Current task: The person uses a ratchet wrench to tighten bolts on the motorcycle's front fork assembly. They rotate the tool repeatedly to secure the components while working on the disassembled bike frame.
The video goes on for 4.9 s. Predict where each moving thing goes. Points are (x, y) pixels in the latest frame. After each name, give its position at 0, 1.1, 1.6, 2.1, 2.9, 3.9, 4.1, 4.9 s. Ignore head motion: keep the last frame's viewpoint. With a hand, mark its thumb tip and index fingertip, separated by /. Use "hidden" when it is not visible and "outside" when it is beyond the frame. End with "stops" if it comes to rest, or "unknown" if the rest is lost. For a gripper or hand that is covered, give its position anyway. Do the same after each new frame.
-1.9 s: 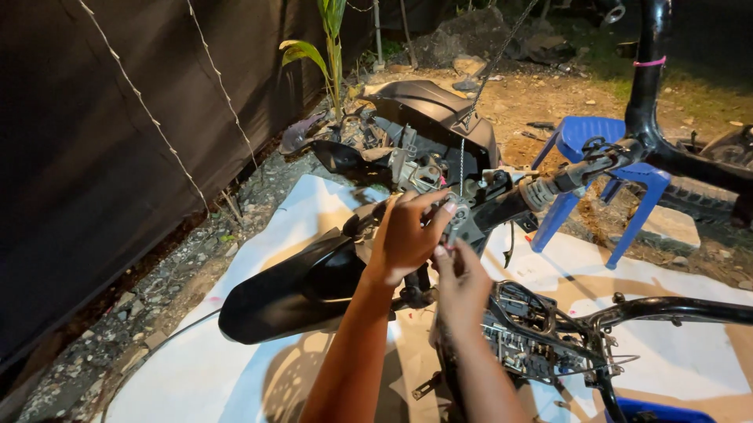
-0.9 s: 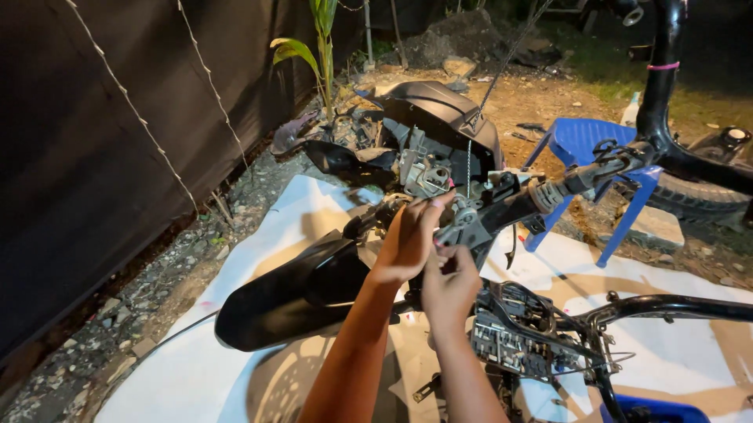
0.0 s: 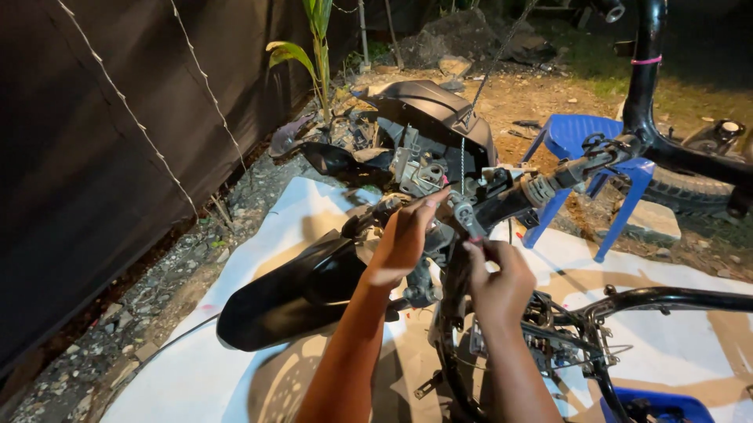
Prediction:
ratchet wrench: (471, 227) (468, 236) (451, 231) (447, 231) (461, 231) (449, 233) (476, 233) (484, 236)
right hand: (463, 249)/(476, 251) (462, 255)/(472, 260) (432, 251)/(440, 259) (420, 249)/(427, 255) (460, 254)/(473, 258) (423, 252)/(435, 265) (475, 254)/(494, 261) (474, 256)/(490, 266)

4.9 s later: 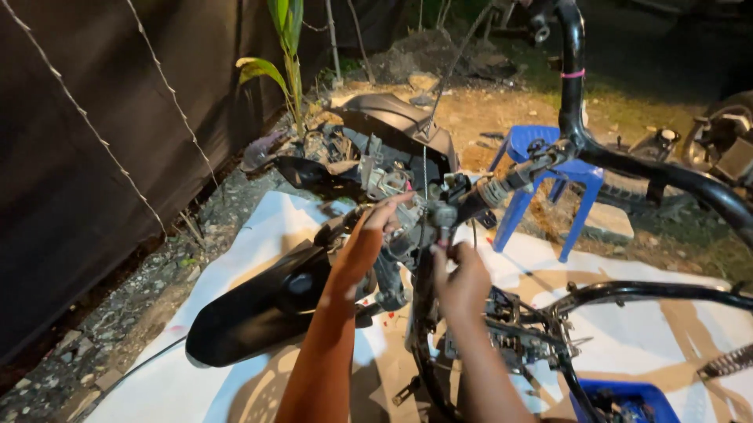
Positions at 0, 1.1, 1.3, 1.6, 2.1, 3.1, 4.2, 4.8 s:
ratchet wrench: (444, 230) (426, 230) (421, 230) (417, 226) (414, 237) (421, 228) (412, 239) (412, 241)
left hand: (388, 202)/(412, 193) (402, 204)/(411, 197) (398, 205)/(408, 196) (405, 206)/(414, 196) (428, 215)/(413, 195) (418, 214)/(410, 198) stops
right hand: (436, 249)/(451, 258) (411, 244)/(413, 243) (407, 241)/(413, 247) (403, 234)/(415, 245) (401, 254)/(411, 248) (416, 253)/(425, 256) (393, 259)/(405, 264) (394, 263)/(408, 268)

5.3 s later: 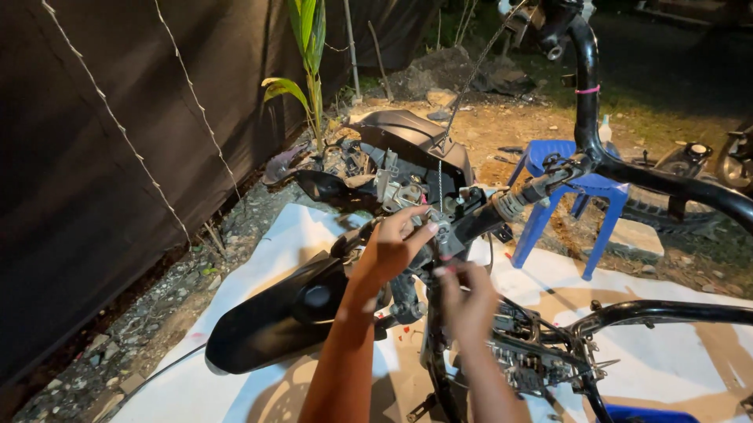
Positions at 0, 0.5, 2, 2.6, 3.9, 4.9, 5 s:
ratchet wrench: (442, 249) (464, 239) (424, 253) (426, 255) (473, 255) (479, 254) (480, 254)
left hand: (434, 228)/(428, 209) (433, 229)/(431, 209) (433, 222)/(428, 212) (433, 221)/(430, 214) (419, 213)/(428, 207) (446, 217)/(434, 219) (448, 217)/(433, 214)
right hand: (441, 271)/(451, 271) (482, 253)/(492, 248) (401, 275)/(419, 279) (408, 279)/(422, 283) (477, 273)/(484, 274) (460, 288)/(468, 287) (460, 289)/(468, 288)

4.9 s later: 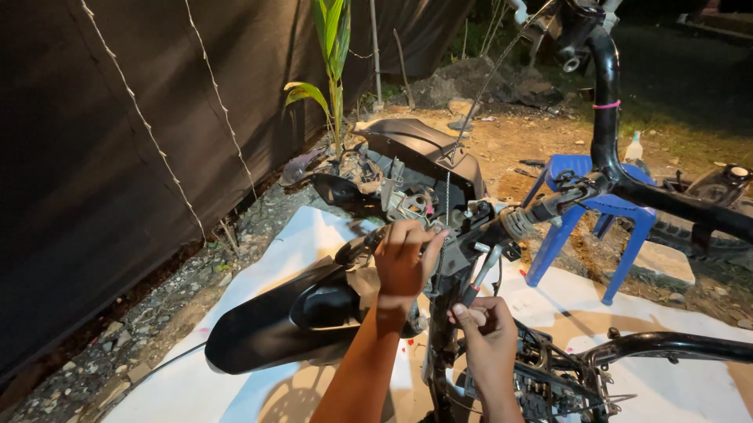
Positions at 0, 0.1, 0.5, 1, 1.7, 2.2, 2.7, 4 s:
ratchet wrench: (482, 273) (484, 273) (487, 274) (483, 274) (484, 277) (491, 277) (500, 306) (498, 303)
left hand: (447, 233)/(433, 235) (449, 233)/(432, 230) (454, 230)/(437, 231) (455, 229)/(438, 234) (450, 222)/(440, 242) (459, 244)/(447, 255) (465, 316)/(464, 317) (422, 232)/(416, 246)
right hand: (460, 308)/(469, 307) (460, 308)/(469, 308) (463, 307)/(472, 308) (458, 311)/(469, 311) (461, 313)/(471, 314) (468, 314)/(477, 313) (479, 311)/(472, 304) (464, 311)/(462, 306)

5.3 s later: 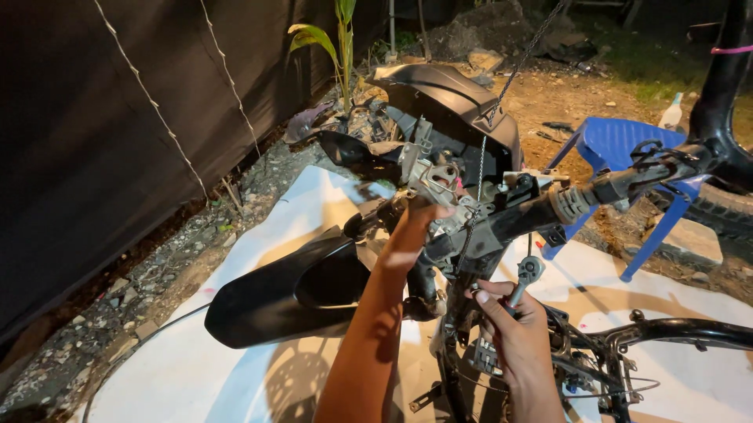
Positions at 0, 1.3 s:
left hand: (444, 208)/(452, 206) (436, 241)/(433, 223)

